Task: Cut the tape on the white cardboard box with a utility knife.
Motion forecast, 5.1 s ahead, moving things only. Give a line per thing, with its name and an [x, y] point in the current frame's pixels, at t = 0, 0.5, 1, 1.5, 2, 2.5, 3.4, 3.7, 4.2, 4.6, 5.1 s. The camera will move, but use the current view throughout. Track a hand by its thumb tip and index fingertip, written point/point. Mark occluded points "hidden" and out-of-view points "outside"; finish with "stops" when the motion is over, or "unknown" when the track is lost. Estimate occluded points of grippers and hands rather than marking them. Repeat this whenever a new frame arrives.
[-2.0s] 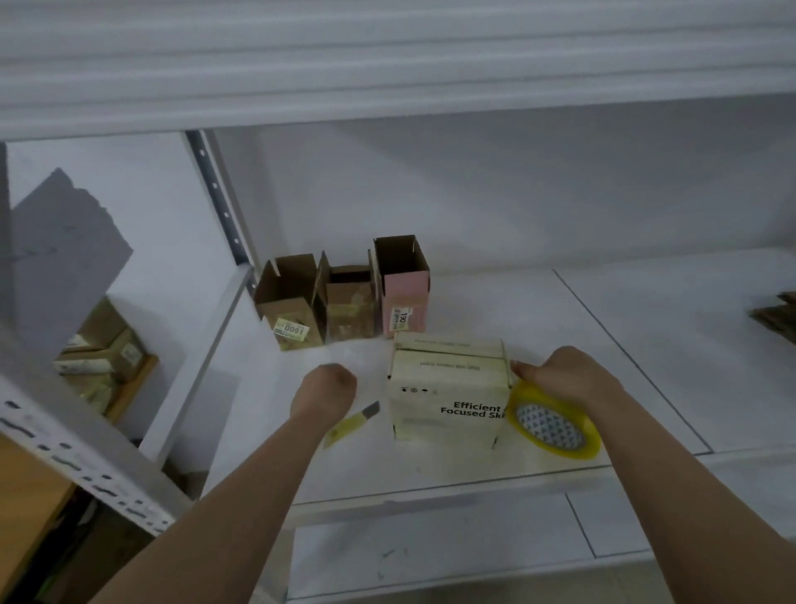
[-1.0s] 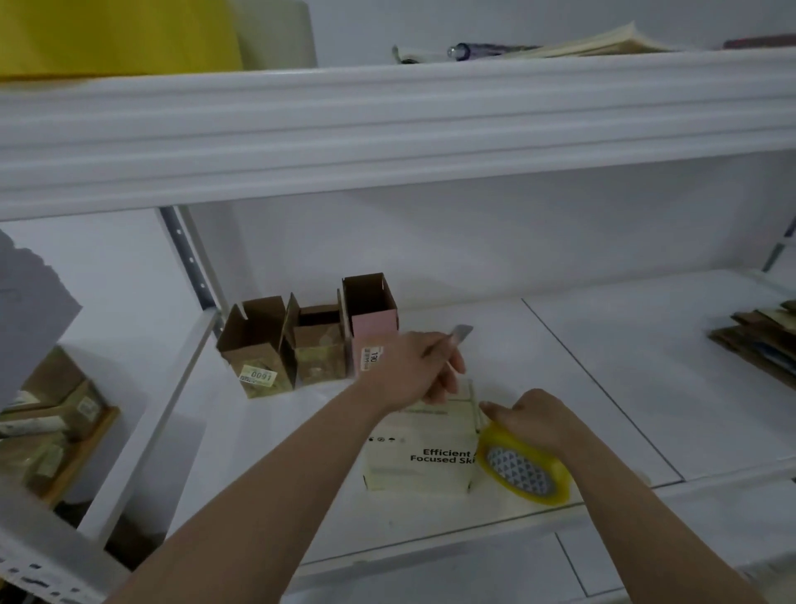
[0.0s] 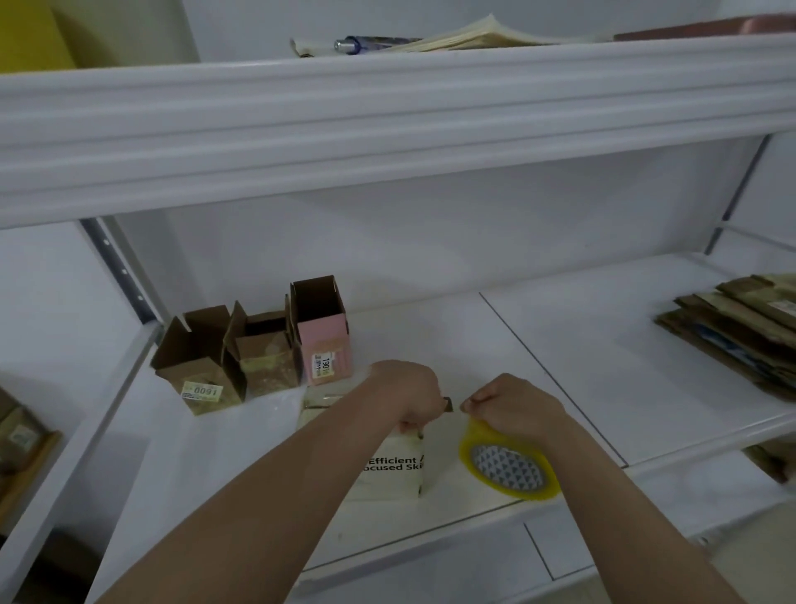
white cardboard box: [383, 458] [376, 448] [349, 441] [355, 436] [355, 436] [334, 438] [295, 493] [295, 493] [295, 493] [295, 493] [330, 425]
yellow tape roll: [509, 463] [528, 479] [507, 445] [516, 431] [507, 417] [478, 421] [445, 437] [451, 448] [474, 446] [463, 450] [447, 473]
yellow utility knife: [442, 405] [403, 363] [434, 375] [457, 355] [468, 351] [416, 408] [372, 359] [374, 351] [282, 395] [282, 421] [321, 479]
left hand: [433, 398]/[418, 418] [409, 365]/[406, 390] [419, 408]/[410, 372] [506, 362]/[471, 372] [478, 353]/[464, 346] [413, 422]/[409, 388] [424, 362]/[400, 372] [410, 355]/[395, 378] [309, 386]/[310, 406] [304, 408]/[308, 434] [327, 460]/[338, 506]
right hand: [460, 405]/[459, 412] [494, 418]/[502, 439] [481, 378]/[480, 400] [493, 368]/[477, 364] [480, 366]/[483, 370] [456, 365]/[463, 373] [404, 375]/[408, 379] [411, 378]/[411, 360] [405, 386]/[432, 390] [393, 400]/[422, 399] [393, 416]/[413, 421]

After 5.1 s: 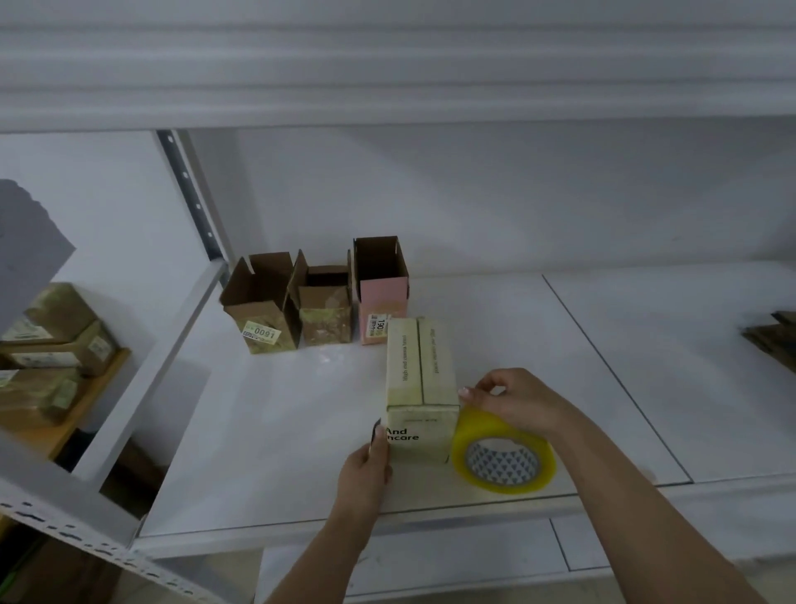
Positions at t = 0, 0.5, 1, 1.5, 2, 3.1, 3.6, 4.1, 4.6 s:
white cardboard box: [420, 390] [433, 400] [450, 386] [472, 403] [482, 415] [454, 396] [447, 384] [444, 399] [445, 411]
yellow tape roll: [502, 455] [502, 453] [526, 460] [547, 451] [567, 470] [565, 426] [555, 417] [540, 407] [538, 393]
yellow utility knife: [374, 436] [424, 315] [453, 347] [482, 392] [480, 382] hidden [441, 306] [454, 377] [456, 304]
left hand: [380, 419]/[387, 464] [427, 319]/[440, 341] [452, 346]/[458, 382] [481, 390]/[464, 418] [473, 383]/[462, 405] [443, 376]/[416, 301] [466, 355]/[445, 292] [435, 399]/[477, 360] [512, 305]/[496, 322]
right hand: [453, 388]/[470, 396] [455, 383]/[472, 394] [480, 399]/[480, 398] [492, 391]/[490, 399] [520, 403]/[516, 414] [536, 357]/[531, 369] [533, 350]/[524, 360] [512, 341]/[506, 345] [513, 314]/[500, 311]

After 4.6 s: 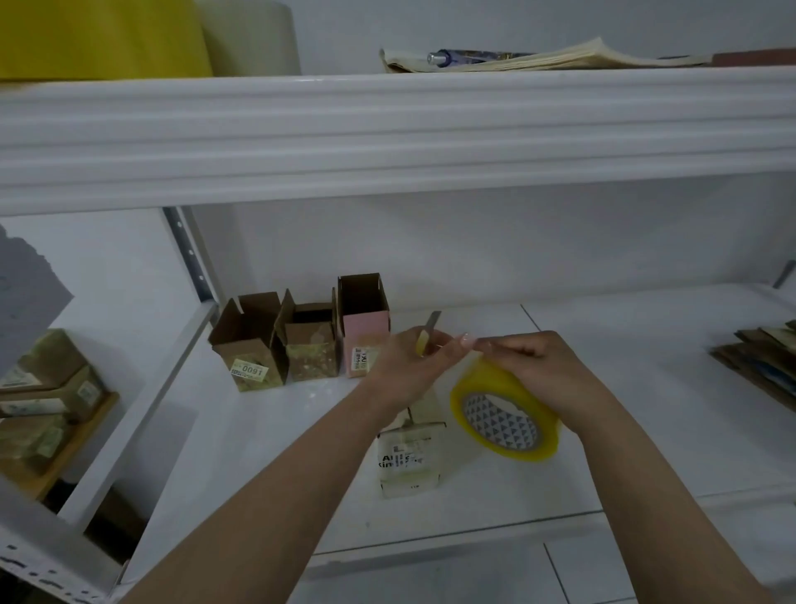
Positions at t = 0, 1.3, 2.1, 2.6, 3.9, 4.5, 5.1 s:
white cardboard box: [410, 446] [410, 446] [395, 417] [381, 450] [410, 448] stops
yellow tape roll: [504, 415] [532, 431] [489, 474] [472, 497] [503, 528] [515, 514] [532, 531]
yellow utility knife: [425, 335] [321, 413] [353, 458] [440, 377] [447, 393] [457, 435] [434, 376]
left hand: [474, 334]/[462, 350] [351, 409]/[338, 434] [371, 437]/[375, 478] [452, 367]/[437, 414] [454, 387]/[428, 421] [456, 426]/[428, 448] [436, 387]/[420, 406]
right hand: [478, 342]/[466, 340] [477, 384]/[491, 384] [441, 421]/[458, 423] [426, 437]/[439, 445] [466, 468]/[472, 478] [475, 446]/[482, 459] [498, 465]/[503, 471]

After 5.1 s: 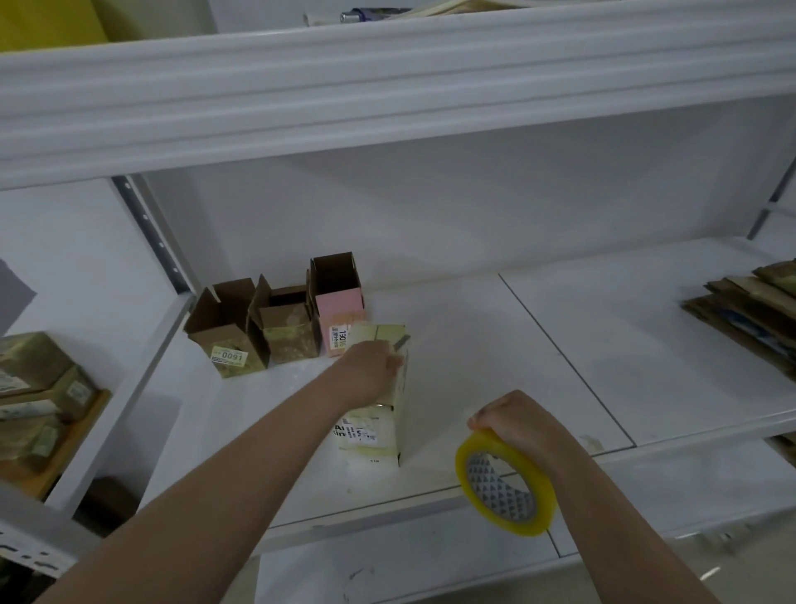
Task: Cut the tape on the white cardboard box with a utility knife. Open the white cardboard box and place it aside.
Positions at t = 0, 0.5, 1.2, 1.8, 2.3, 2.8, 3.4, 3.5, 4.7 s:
white cardboard box: [373, 408] [376, 400] [359, 388] [359, 388] [359, 388] [348, 385] [344, 390] stops
yellow tape roll: [504, 483] [493, 449] [464, 397] [467, 368] [468, 415] stops
yellow utility knife: [399, 345] [407, 345] [416, 326] [350, 307] hidden hidden [244, 486] stops
left hand: [402, 355]/[388, 375] [439, 389]/[399, 355] [455, 334]/[443, 354] [381, 314]/[385, 324] [290, 430]/[276, 422] [350, 412]/[342, 385] [334, 418]/[338, 405] [328, 420]/[337, 411] [352, 415]/[335, 373]
right hand: [465, 424]/[473, 430] [457, 380]/[453, 385] [458, 329]/[455, 316] [482, 347]/[481, 336] [430, 362]/[438, 352] [358, 406]/[365, 380] [358, 411]/[367, 385] [358, 412]/[366, 387] [377, 414]/[384, 360]

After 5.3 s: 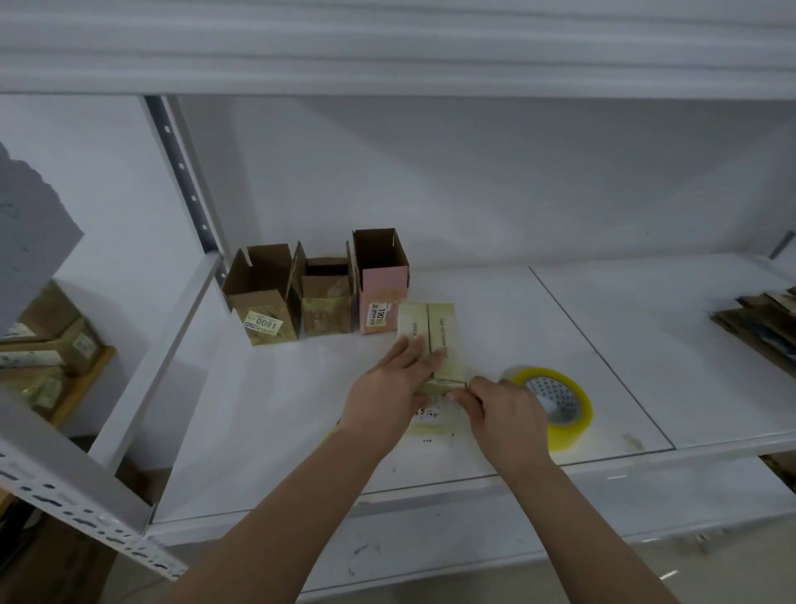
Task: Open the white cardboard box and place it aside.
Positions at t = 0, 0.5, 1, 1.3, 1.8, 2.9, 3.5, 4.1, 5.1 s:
white cardboard box: [432, 367] [434, 369] [429, 366] [434, 370] [420, 389] [431, 375] [431, 373] [429, 373] [450, 372]
left hand: [433, 388]/[445, 336] [431, 390]/[447, 339] [429, 389]/[445, 340] [471, 350]/[430, 323] [435, 373]/[405, 318] [428, 392]/[423, 343] [395, 388]/[390, 385] [392, 393]/[390, 393] [450, 402]/[456, 342]
right hand: [448, 395]/[478, 412] [461, 401]/[471, 404] [444, 398]/[470, 392] [486, 373]/[491, 374] [472, 373]/[478, 296] [434, 401]/[442, 355] [419, 392]/[447, 355] [422, 393]/[447, 356] [474, 400]/[486, 347]

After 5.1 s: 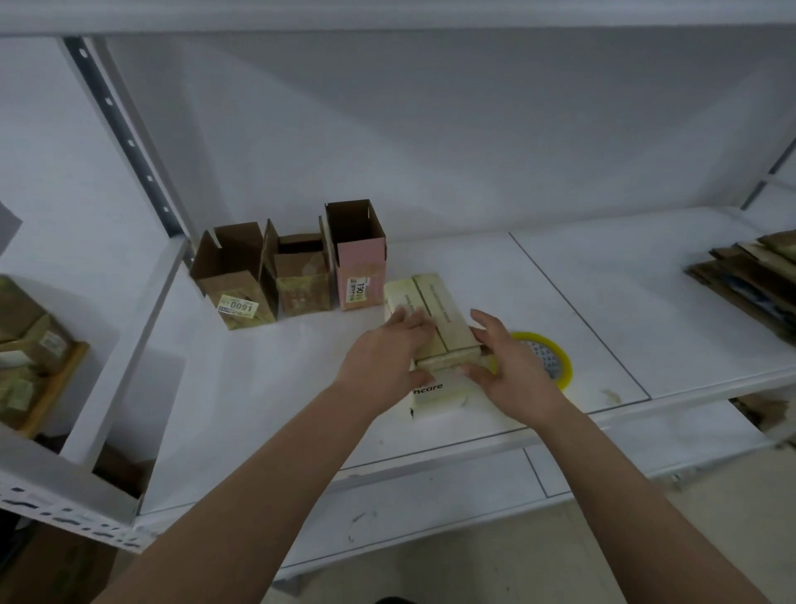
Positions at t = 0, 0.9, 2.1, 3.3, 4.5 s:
white cardboard box: [432, 342] [437, 343] [437, 340] [457, 322] [411, 250]
left hand: [432, 372]/[436, 312] [444, 369]/[436, 321] [488, 320]/[428, 278] [404, 287]/[394, 280] [321, 294]/[324, 307]
right hand: [456, 368]/[466, 315] [486, 365]/[482, 363] [494, 306]/[484, 321] [499, 296]/[488, 287] [435, 236]/[432, 247]

